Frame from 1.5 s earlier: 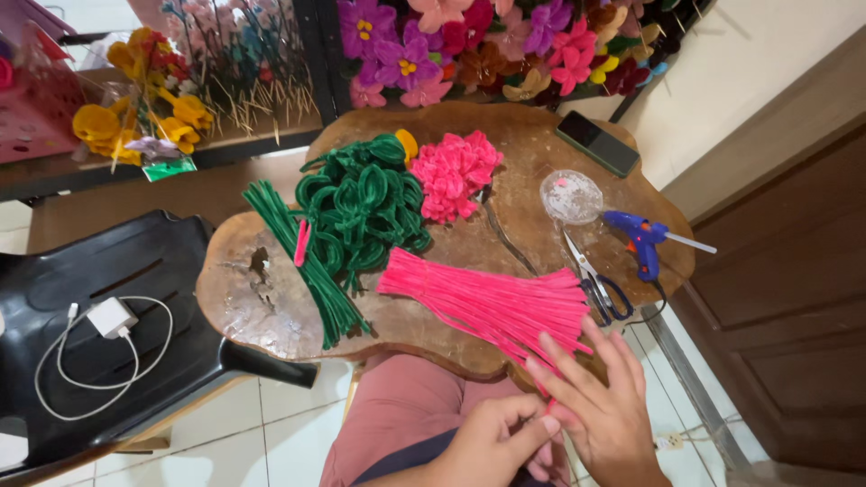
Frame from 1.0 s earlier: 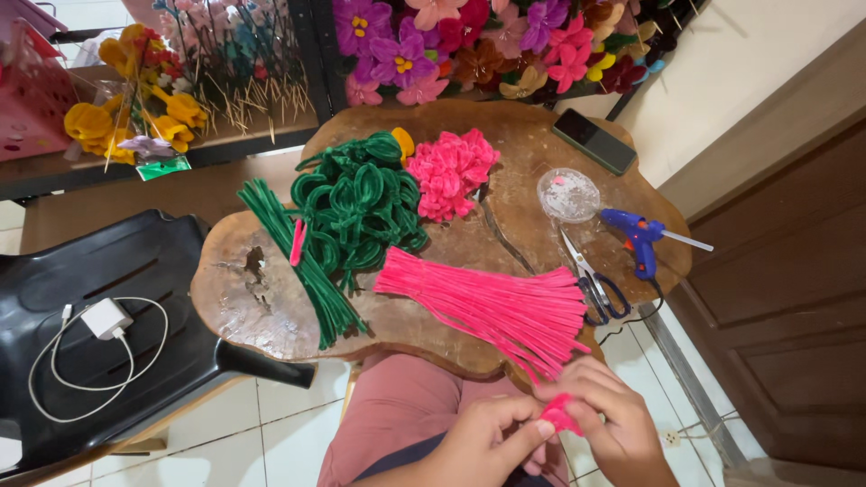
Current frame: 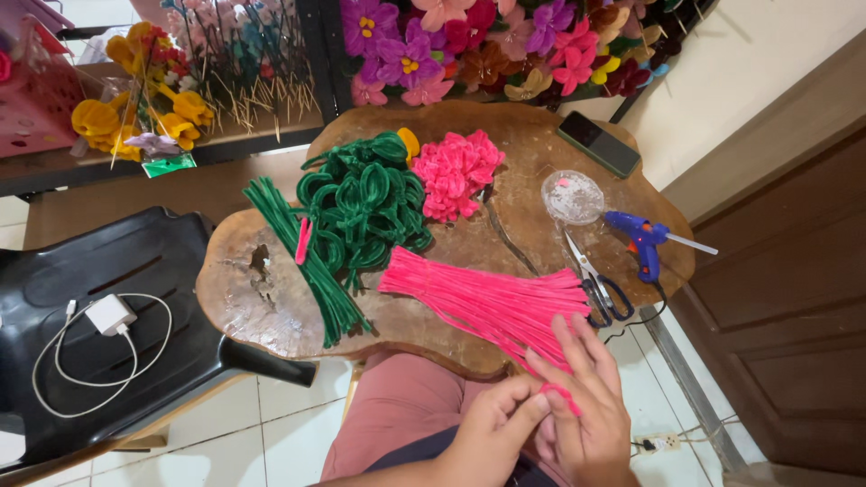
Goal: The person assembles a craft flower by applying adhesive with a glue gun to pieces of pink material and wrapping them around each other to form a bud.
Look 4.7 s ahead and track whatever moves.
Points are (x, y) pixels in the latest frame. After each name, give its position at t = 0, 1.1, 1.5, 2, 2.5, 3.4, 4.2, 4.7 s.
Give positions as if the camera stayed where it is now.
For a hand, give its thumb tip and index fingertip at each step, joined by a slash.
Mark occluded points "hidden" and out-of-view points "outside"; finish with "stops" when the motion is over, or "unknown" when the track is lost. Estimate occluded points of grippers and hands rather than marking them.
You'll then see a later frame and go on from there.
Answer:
small pink pipe-cleaner flower bud: (559, 398) (468, 236) hidden hidden hidden hidden hidden hidden
left hand: (552, 398)/(554, 420) (460, 252)/(469, 271) (448, 182)/(462, 195) (395, 258)/(403, 245) (201, 322)/(144, 287) (437, 316)/(440, 292) (425, 306)/(420, 272) (423, 315)/(417, 272)
right hand: (559, 392)/(530, 356) (575, 301)/(551, 292) (586, 324)/(564, 324) (580, 336)/(562, 330) (586, 348)/(572, 339) (595, 348)/(596, 322) (595, 373)/(593, 349) (591, 364)/(591, 341)

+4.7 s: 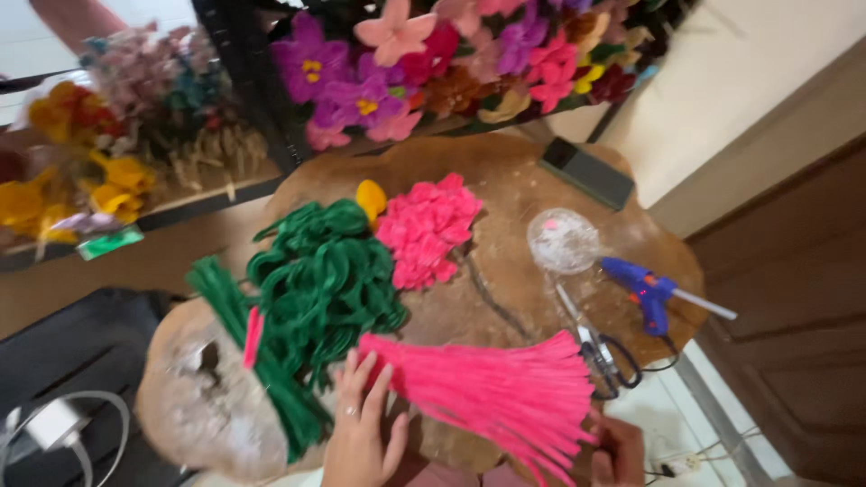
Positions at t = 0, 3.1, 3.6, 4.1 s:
single pink pipe cleaner: hidden hidden (612, 369) (586, 362)

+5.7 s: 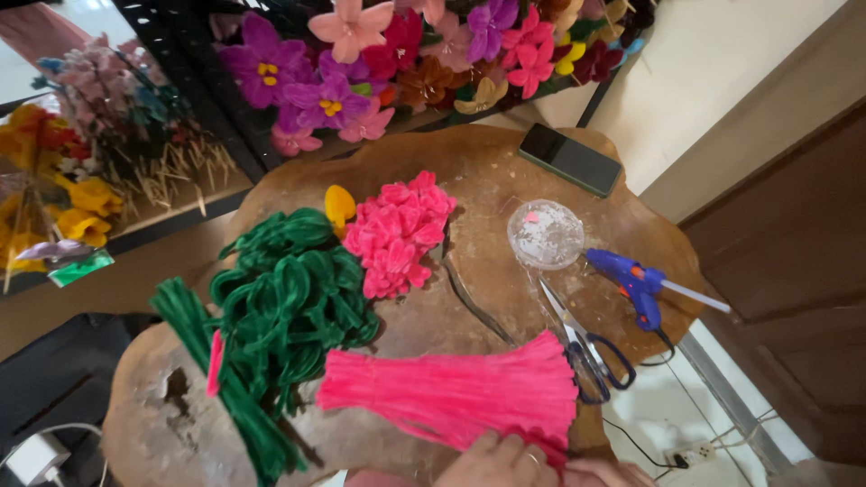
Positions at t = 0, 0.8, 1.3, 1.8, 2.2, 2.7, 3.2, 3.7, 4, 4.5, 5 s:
single pink pipe cleaner: (552, 453) hidden hidden (583, 285) (566, 334) (558, 344) (555, 345) (557, 337) (558, 336) (565, 340) (602, 341)

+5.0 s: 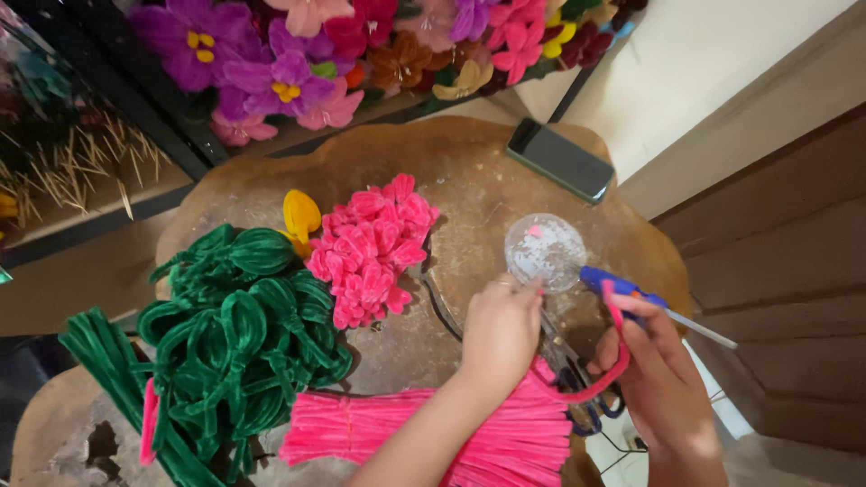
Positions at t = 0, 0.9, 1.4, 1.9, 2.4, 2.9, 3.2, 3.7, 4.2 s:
single pink pipe cleaner: (609, 376) outside outside outside outside outside outside outside outside
left hand: (537, 301)/(543, 276) outside outside outside outside outside outside outside outside
right hand: (628, 324)/(609, 301) outside unknown

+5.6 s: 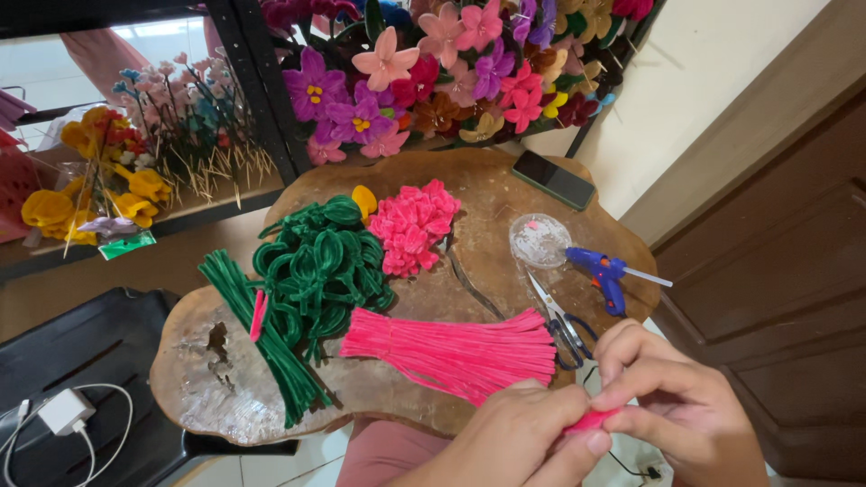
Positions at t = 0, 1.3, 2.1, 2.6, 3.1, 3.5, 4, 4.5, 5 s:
single pink pipe cleaner: (590, 422) (576, 412) (549, 416) (568, 410) (566, 404) (574, 419) (565, 412) (530, 364) (534, 328)
left hand: (605, 438)/(584, 434) (576, 421)/(552, 424) (574, 421)/(565, 424) (555, 410)/(562, 398) (557, 407)/(552, 417) (562, 417)/(571, 436) (555, 416)/(541, 428) (548, 408)/(567, 419) (537, 413)/(560, 419)
right hand: (609, 420)/(594, 410) (586, 414)/(592, 391) (585, 422)/(580, 398) (571, 405)/(580, 402) (592, 396)/(572, 380) (575, 424)/(569, 413) (567, 420)/(566, 407) (574, 418)/(576, 417) (548, 418)/(549, 408)

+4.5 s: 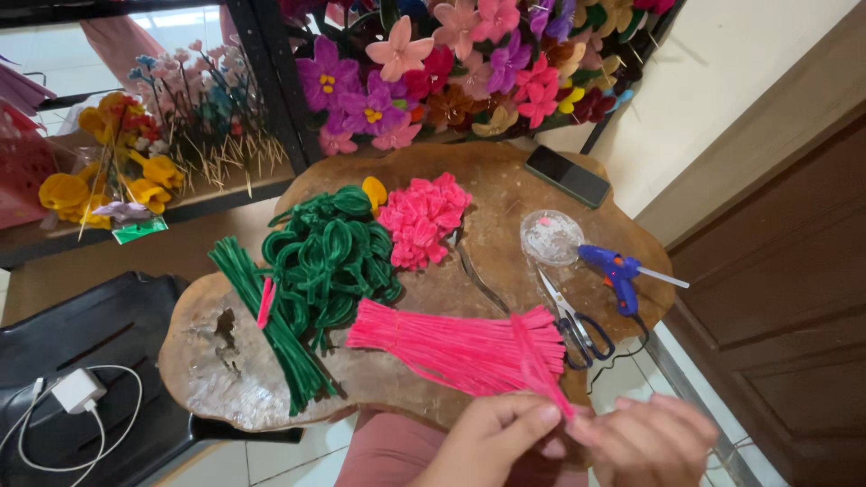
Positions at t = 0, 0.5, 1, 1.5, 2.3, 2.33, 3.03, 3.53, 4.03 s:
single pink pipe cleaner: (539, 368) (543, 331) (566, 394) (572, 401) (554, 403) (554, 403) (559, 405) (555, 405) (563, 402)
left hand: (557, 415)/(576, 426) (545, 419)/(568, 425) (524, 458)/outside (533, 466)/outside (530, 472)/outside (530, 471)/outside (532, 478)/outside (531, 482)/outside outside
right hand: (584, 426)/(586, 425) (556, 424)/(557, 414) (535, 468)/(523, 456) (537, 464)/(537, 449) (538, 453)/(529, 446) (538, 452)/(530, 445) (540, 462)/(533, 446) (533, 464)/(527, 450) (549, 444)/(556, 434)

